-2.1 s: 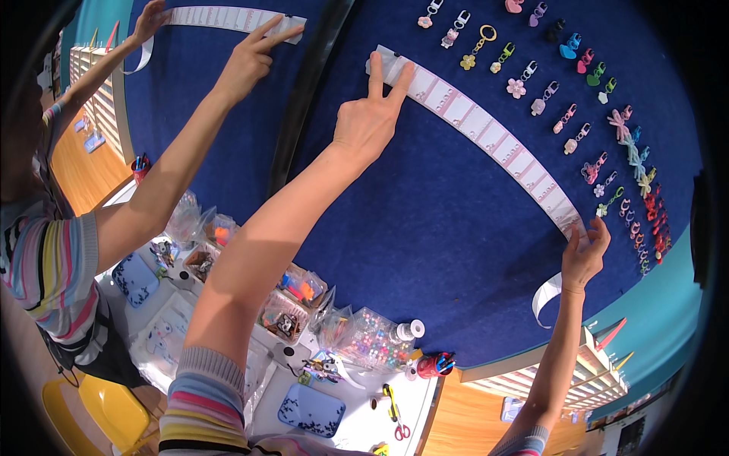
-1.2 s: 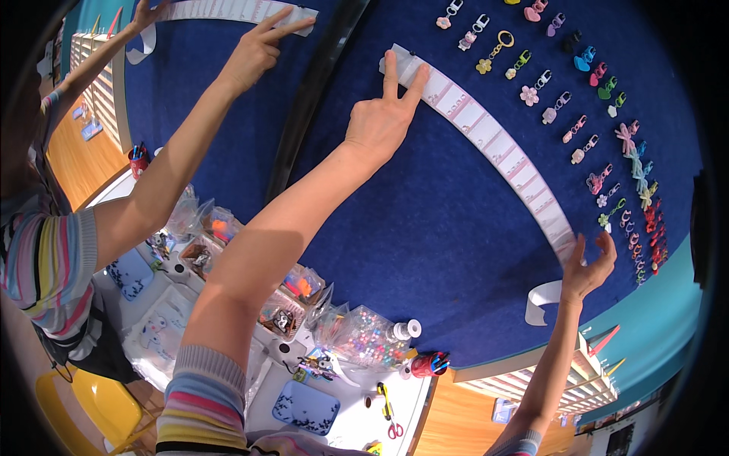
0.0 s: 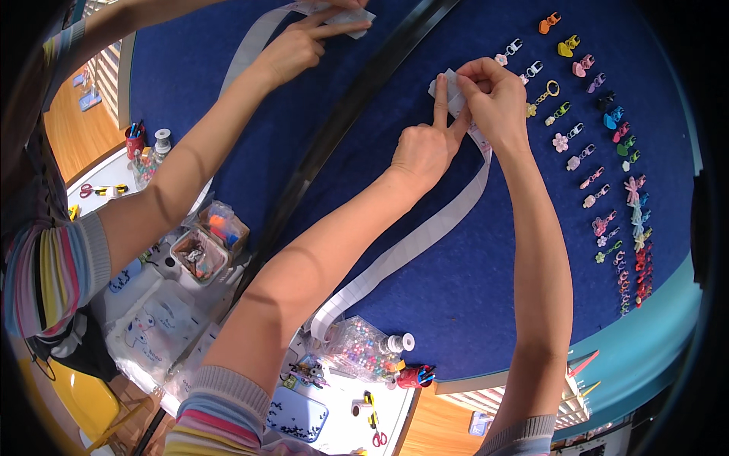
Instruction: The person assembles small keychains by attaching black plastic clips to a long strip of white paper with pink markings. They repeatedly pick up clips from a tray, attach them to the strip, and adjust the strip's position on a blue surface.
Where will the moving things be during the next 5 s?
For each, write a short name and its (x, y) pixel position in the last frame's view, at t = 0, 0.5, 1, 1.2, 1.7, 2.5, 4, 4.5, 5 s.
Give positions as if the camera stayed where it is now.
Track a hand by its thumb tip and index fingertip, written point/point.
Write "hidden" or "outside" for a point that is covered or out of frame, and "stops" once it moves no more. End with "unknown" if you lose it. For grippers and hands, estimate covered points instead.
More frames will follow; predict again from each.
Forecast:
long white paper strip with pink markings: (458, 209) (453, 213) (448, 217) (447, 216) (451, 204) (429, 231) (540, 270) (553, 244) (555, 238)
left hand: (437, 134)/(467, 98) (435, 132)/(465, 99) (434, 135)/(455, 99) (435, 135)/(448, 100) (434, 132)/(467, 100) (417, 128)/(463, 96) (387, 104)/(441, 75) (374, 104)/(437, 71) (375, 105)/(434, 70)
right hand: (464, 79)/(462, 74) (462, 76)/(466, 73) (458, 78)/(466, 72) (459, 77)/(467, 74) (502, 136)/(518, 126) (408, 258)/(413, 258) (559, 370)/(561, 370) (584, 327)/(581, 328) (589, 322)/(586, 324)

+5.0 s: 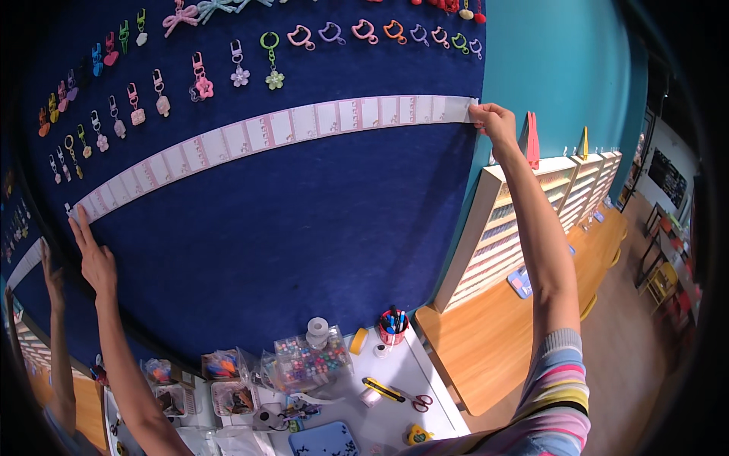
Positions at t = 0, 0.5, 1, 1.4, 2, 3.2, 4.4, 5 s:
long white paper strip with pink markings: (245, 138) (246, 138) (235, 140) (178, 166) (180, 167) (328, 119) (341, 119) (346, 116)
small white and pink sticker: hidden hidden hidden hidden hidden hidden (463, 154) (493, 102)
left hand: (95, 252)/(77, 208) (95, 253)/(77, 209) (105, 245)/(85, 204) (103, 245)/(84, 202) (95, 249)/(80, 204) (450, 130)/(453, 108) (448, 106)/(450, 101) (453, 104)/(451, 99)
right hand: (470, 106)/(473, 112) (472, 108)/(473, 111) (482, 105)/(483, 110) (481, 100)/(483, 107) (480, 99)/(483, 107) (457, 103)/(469, 114) (447, 165)/(449, 165) (484, 103)/(480, 107)

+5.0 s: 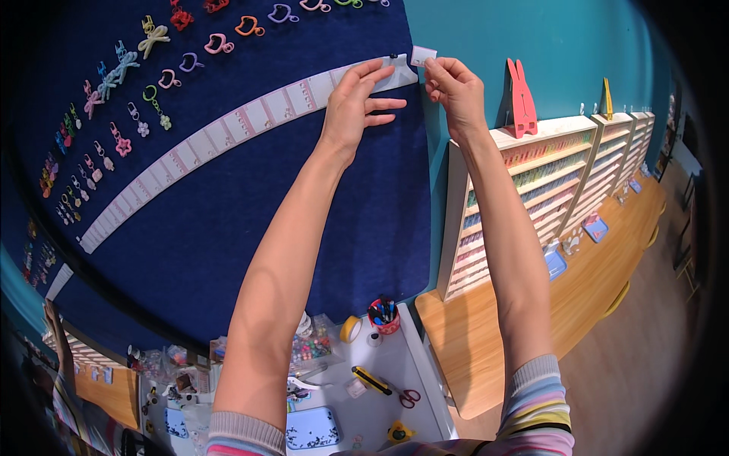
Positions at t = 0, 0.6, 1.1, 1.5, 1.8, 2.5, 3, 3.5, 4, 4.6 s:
long white paper strip with pink markings: (199, 147) (199, 147) (191, 152) (177, 185) stops
small white and pink sticker: (423, 56) (405, 55) (407, 55) (416, 53) (404, 57) stops
left hand: (372, 72)/(383, 65) (376, 76)/(382, 65) (382, 82)/(385, 64) (417, 189)/(417, 161) (372, 380)/(378, 368) outside (309, 454)/(314, 454) (303, 447)/(299, 444) (327, 440)/(323, 434) (326, 429)/(326, 427)
right hand: (429, 60)/(428, 65) (408, 55)/(414, 65) (408, 55)/(430, 61) (416, 56)/(433, 65) (466, 96)/(449, 106) (411, 411)/(419, 423) (406, 447)/(406, 452) outside/(373, 455) (340, 439)/(339, 427) (330, 434)/(332, 427)

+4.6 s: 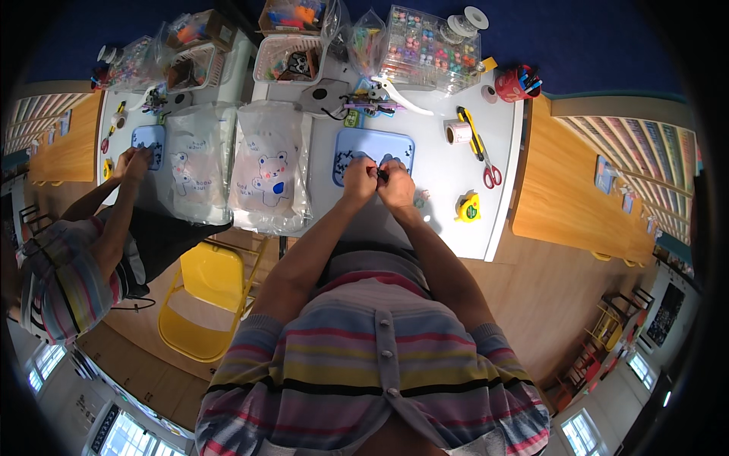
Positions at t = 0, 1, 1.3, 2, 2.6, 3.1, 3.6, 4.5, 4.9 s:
handful of small black clips: (378, 173) (382, 165) (382, 167) (373, 177) (405, 177) (435, 172) (393, 185) hidden hidden
small black clip: hidden hidden hidden (398, 181) (424, 158) (453, 150) (487, 4) hidden hidden
left hand: (374, 167)/(374, 164) (378, 145)/(399, 147) (375, 146)/(399, 148) (374, 152)/(390, 161) (410, 154)/(413, 157) (430, 148)/(438, 153) (384, 165)/(398, 162) (328, 143)/(340, 140) (326, 138)/(339, 136)
right hand: (378, 175)/(385, 168) (414, 170)/(412, 163) (396, 169)/(395, 162) (391, 171)/(393, 168) (421, 159)/(422, 154) (454, 149)/(455, 148) (490, 8)/(493, 7) unknown

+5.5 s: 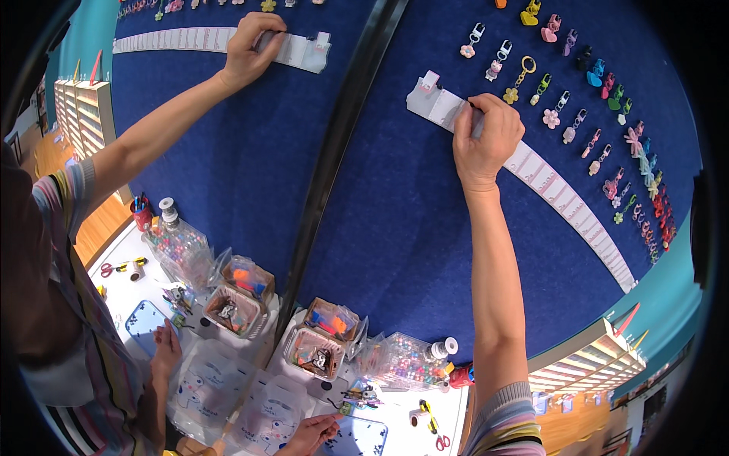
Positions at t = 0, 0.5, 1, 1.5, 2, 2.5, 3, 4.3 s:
handful of small black clips: hidden hidden hidden hidden hidden hidden (320, 423) (360, 419)
left hand: (328, 419)/(338, 418) (327, 419)/(336, 418) (328, 419)/(337, 418) (328, 418)/(336, 417) (327, 416)/(336, 415) (328, 416)/(336, 415) (323, 409)/(332, 406) (355, 395)/(373, 394)
right hand: (469, 106)/(475, 102) (468, 106)/(472, 101) (467, 104)/(470, 97) (467, 105)/(469, 96) (466, 103)/(469, 96) (466, 102)/(468, 95) (472, 120)/(494, 97) (373, 408)/(380, 406)

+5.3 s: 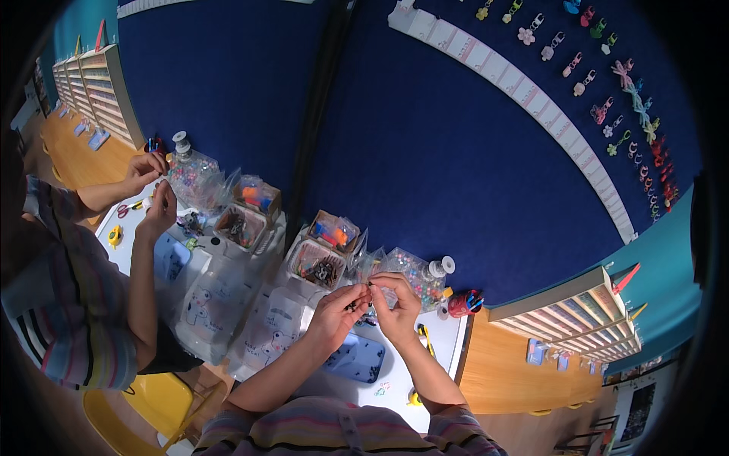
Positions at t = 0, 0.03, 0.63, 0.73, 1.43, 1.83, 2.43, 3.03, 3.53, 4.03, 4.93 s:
handful of small black clips: (352, 306) (348, 303) (347, 298) (347, 297) (350, 287) (346, 290) (323, 312) (329, 313) (329, 313) (331, 311) (335, 312)
small black clip: (369, 284) (372, 280) (360, 278) (360, 277) (360, 264) (436, 151) (473, 32) (470, 31) (466, 30) stops
left hand: (351, 287)/(362, 287) (350, 285)/(362, 285) (349, 281)/(355, 282) (349, 281)/(354, 280) (351, 272)/(354, 270) (346, 273)/(354, 276) (324, 295)/(330, 299) (330, 297)/(337, 300) (329, 296)/(335, 301) (331, 296)/(337, 301) (335, 297)/(342, 301)
right hand: (372, 289)/(376, 283) (375, 286)/(379, 279) (366, 282)/(367, 275) (366, 282)/(366, 276) (361, 270)/(364, 265) (438, 157)/(441, 160) (473, 36)/(475, 32) (471, 36)/(473, 31) (468, 37)/(469, 30) stops

